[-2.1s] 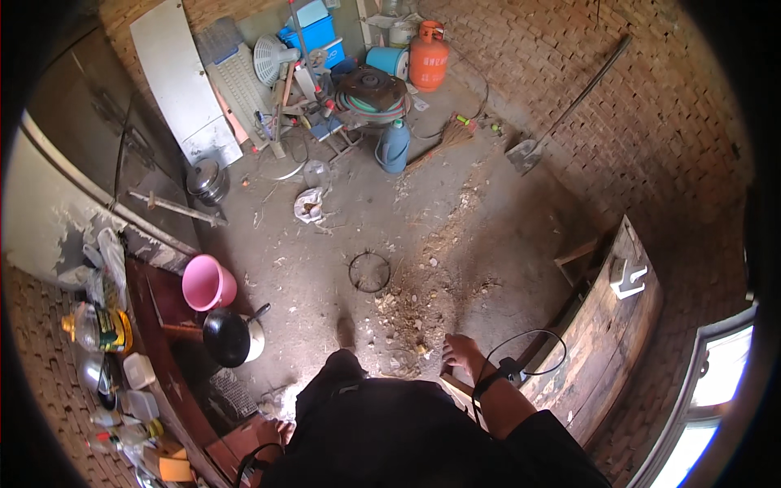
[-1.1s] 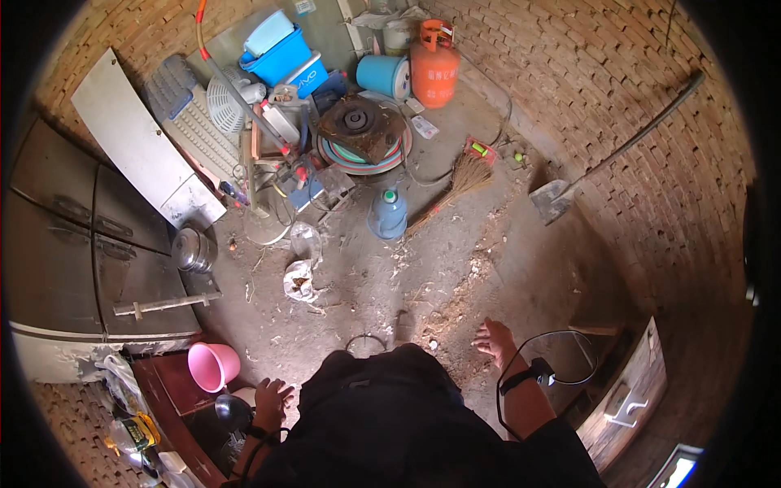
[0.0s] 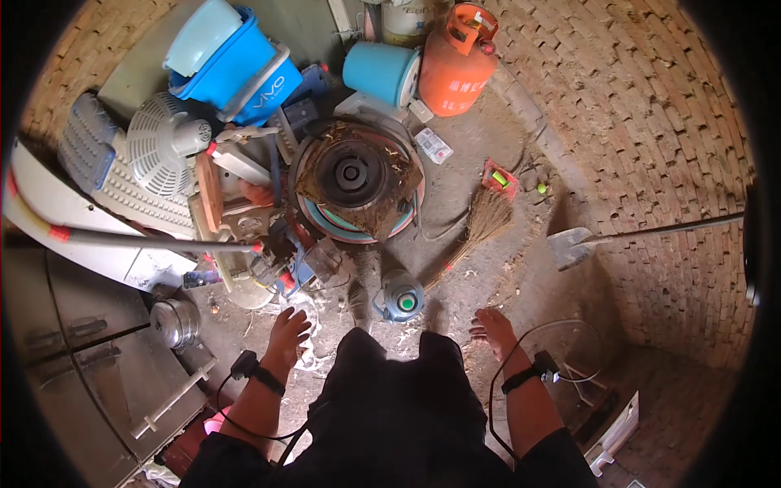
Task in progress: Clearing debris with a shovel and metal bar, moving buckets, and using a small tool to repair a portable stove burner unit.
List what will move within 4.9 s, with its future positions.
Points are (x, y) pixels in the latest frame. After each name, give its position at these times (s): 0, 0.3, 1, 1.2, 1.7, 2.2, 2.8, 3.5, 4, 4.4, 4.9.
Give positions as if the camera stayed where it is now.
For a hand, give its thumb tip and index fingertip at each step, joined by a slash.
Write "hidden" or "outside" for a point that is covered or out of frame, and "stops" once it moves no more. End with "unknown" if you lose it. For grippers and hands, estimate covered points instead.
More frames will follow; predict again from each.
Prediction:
rusty portable gas stove with hose: (354, 177) (354, 177) (356, 180) (356, 181) (354, 182) (355, 182) (351, 180) (340, 180) (343, 175) (408, 167) (522, 222)
left hand: (301, 315)/(296, 309) (322, 250)/(316, 252) (335, 216)/(336, 219) (336, 216)/(337, 220) (335, 220)/(339, 227) (352, 223)/(359, 223) (341, 222)/(342, 218) (325, 221)/(325, 217) (319, 224)/(322, 218) (364, 239)/(361, 229) (440, 297)/(445, 272)
right hand: (481, 312)/(477, 317) (447, 246)/(448, 248) (418, 196)/(422, 201) (423, 201)/(418, 209) (423, 204)/(428, 199) (418, 162)/(418, 170) (405, 159)/(407, 170) (405, 159)/(400, 167) (410, 162)/(399, 171) (493, 191)/(478, 200) (593, 313)/(577, 312)

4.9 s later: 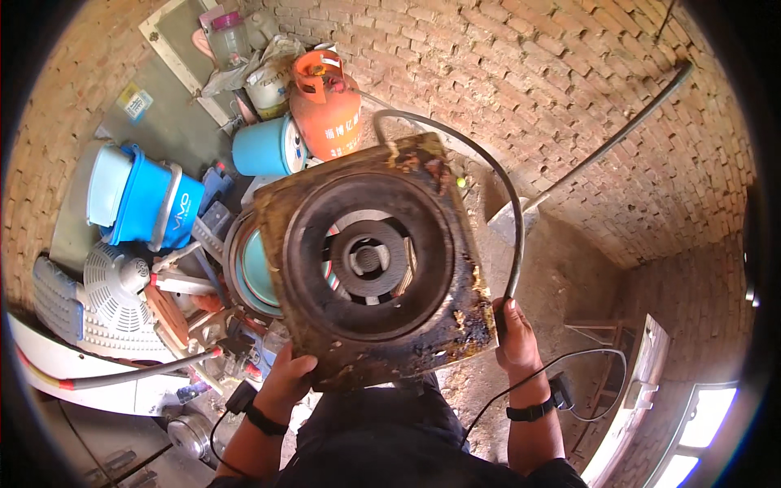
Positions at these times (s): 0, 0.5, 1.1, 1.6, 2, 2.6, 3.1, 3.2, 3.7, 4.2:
rusty portable gas stove with hose: (372, 260) (372, 287) (371, 288) (371, 292) (369, 295) (368, 294) (375, 299) (377, 305) (407, 309) (466, 329)
left hand: (311, 359)/(326, 331) (310, 381)/(323, 346) (320, 376)/(333, 353) (325, 372)/(340, 353) (325, 376)/(340, 358) (330, 391)/(327, 358) (337, 400)/(320, 355) (336, 402)/(321, 356) (347, 402)/(337, 350) (378, 406)/(388, 356)
right hand: (511, 301)/(492, 308) (513, 321)/(492, 326) (494, 311)/(483, 312) (486, 307)/(477, 308) (484, 307)/(475, 307) (473, 310)/(462, 311) (463, 311)/(450, 306) (463, 314)/(451, 307) (484, 330)/(467, 321) (511, 376)/(499, 363)

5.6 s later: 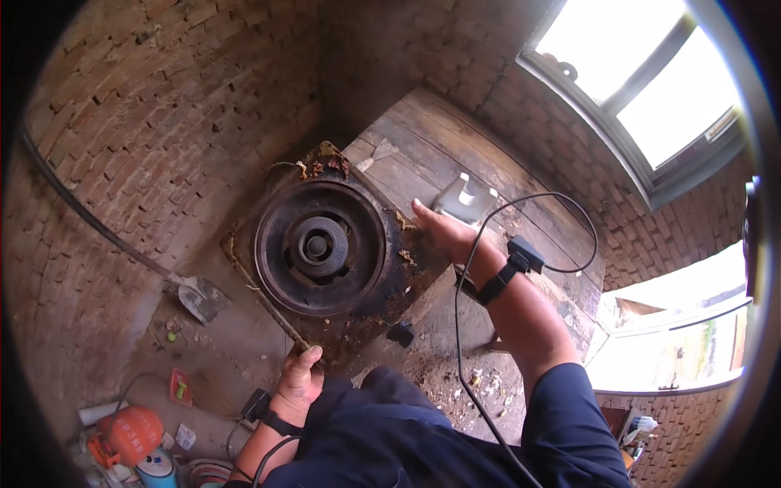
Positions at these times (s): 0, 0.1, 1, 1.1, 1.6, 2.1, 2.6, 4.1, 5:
rusty portable gas stove with hose: (327, 254) (327, 254) (334, 259) (332, 258) (325, 255) (328, 262) (332, 265) (364, 291) (318, 356)
white plastic holder: (465, 201) (465, 201) (465, 201) (465, 201) (465, 201) (465, 201) (424, 400) (497, 417) (489, 418)
left hand: (319, 350)/(324, 323) (318, 351)/(324, 324) (322, 351)/(329, 336) (323, 352)/(329, 338) (326, 351)/(327, 342) (375, 371)/(370, 361) (382, 361)/(385, 358) (256, 344)/(263, 337) outside
right hand: (417, 203)/(412, 227) (419, 202)/(411, 229) (413, 189)/(415, 210) (412, 189)/(411, 213) (408, 196)/(421, 213) (467, 233)/(476, 233) (452, 399)/(473, 366) (524, 443)/(535, 423) outside

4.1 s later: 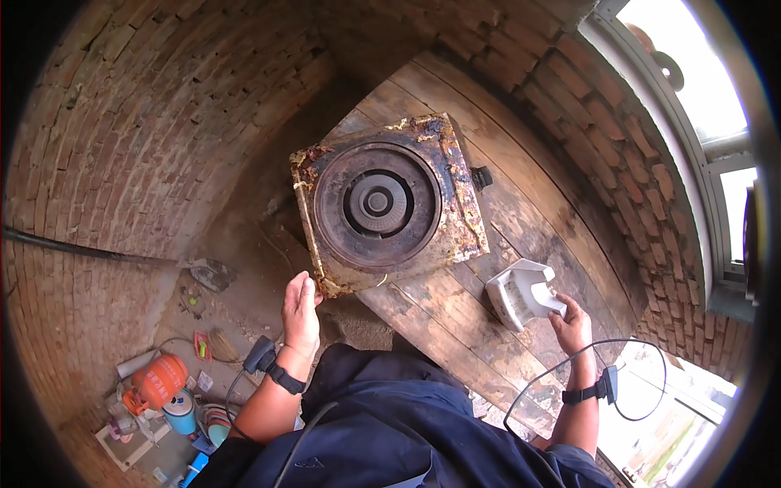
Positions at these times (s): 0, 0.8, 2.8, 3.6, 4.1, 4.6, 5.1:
rusty portable gas stove with hose: (384, 205) (367, 272) hidden hidden hidden hidden hidden
left hand: (305, 282)/(307, 273) (402, 422)/(424, 393) outside (578, 473)/(569, 464) (582, 465)/(577, 457) (597, 448)/(594, 445) (596, 450)/(592, 445)
right hand: (552, 317)/(559, 298) (459, 430)/(461, 373) outside outside outside outside outside

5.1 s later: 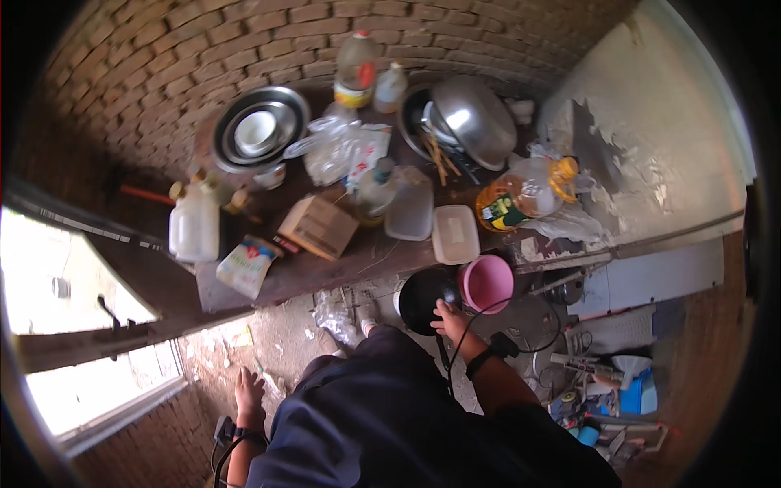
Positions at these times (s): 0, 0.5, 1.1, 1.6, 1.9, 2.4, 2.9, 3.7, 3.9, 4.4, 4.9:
red-handled screwdriver: (284, 243) (284, 243) (284, 243) (284, 243) (284, 243) (284, 243) (284, 243) (284, 243) (284, 243) (286, 241) (301, 252)
left hand: (245, 370)/(248, 367) (245, 330)/(253, 334) (265, 315)/(250, 304) (269, 316)/(250, 305) (255, 327)/(256, 315) (260, 352)/(260, 344) (262, 393)/(265, 389) (349, 480)/(353, 475) outside/(358, 486) (340, 487)/(346, 484) (354, 485)/(354, 480)
right hand: (439, 301)/(437, 303) (458, 286)/(456, 288) (472, 289)/(464, 295) (472, 290)/(466, 294) (473, 286)/(467, 289) (475, 279)/(471, 283) (468, 293)/(466, 293) (303, 299)/(296, 268) (296, 281)/(293, 257) (293, 263)/(297, 247) (306, 262)/(308, 255)

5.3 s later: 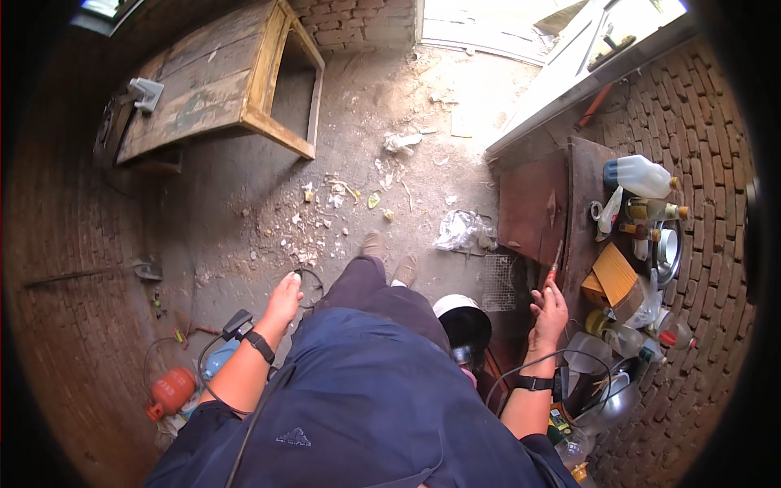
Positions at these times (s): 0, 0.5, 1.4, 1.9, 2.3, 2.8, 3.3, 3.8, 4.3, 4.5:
red-handled screwdriver: (553, 271) (356, 211) (125, 245) (106, 231) (93, 219) (76, 189) (91, 160) (101, 149) stops
left hand: (297, 278)/(295, 275) (250, 291)/(256, 288) (134, 243)/(138, 240) (111, 235)/(116, 236) (96, 223)/(98, 224) (78, 192)/(79, 193) (92, 157)/(94, 155) (102, 146)/(104, 143) stops
right hand: (549, 290)/(548, 280) (376, 238)/(370, 229) (136, 213)/(142, 216) (116, 149)/(124, 149) (104, 144)/(112, 140) (112, 133)/(125, 127) (115, 134)/(125, 127) (115, 143)/(123, 135) stops

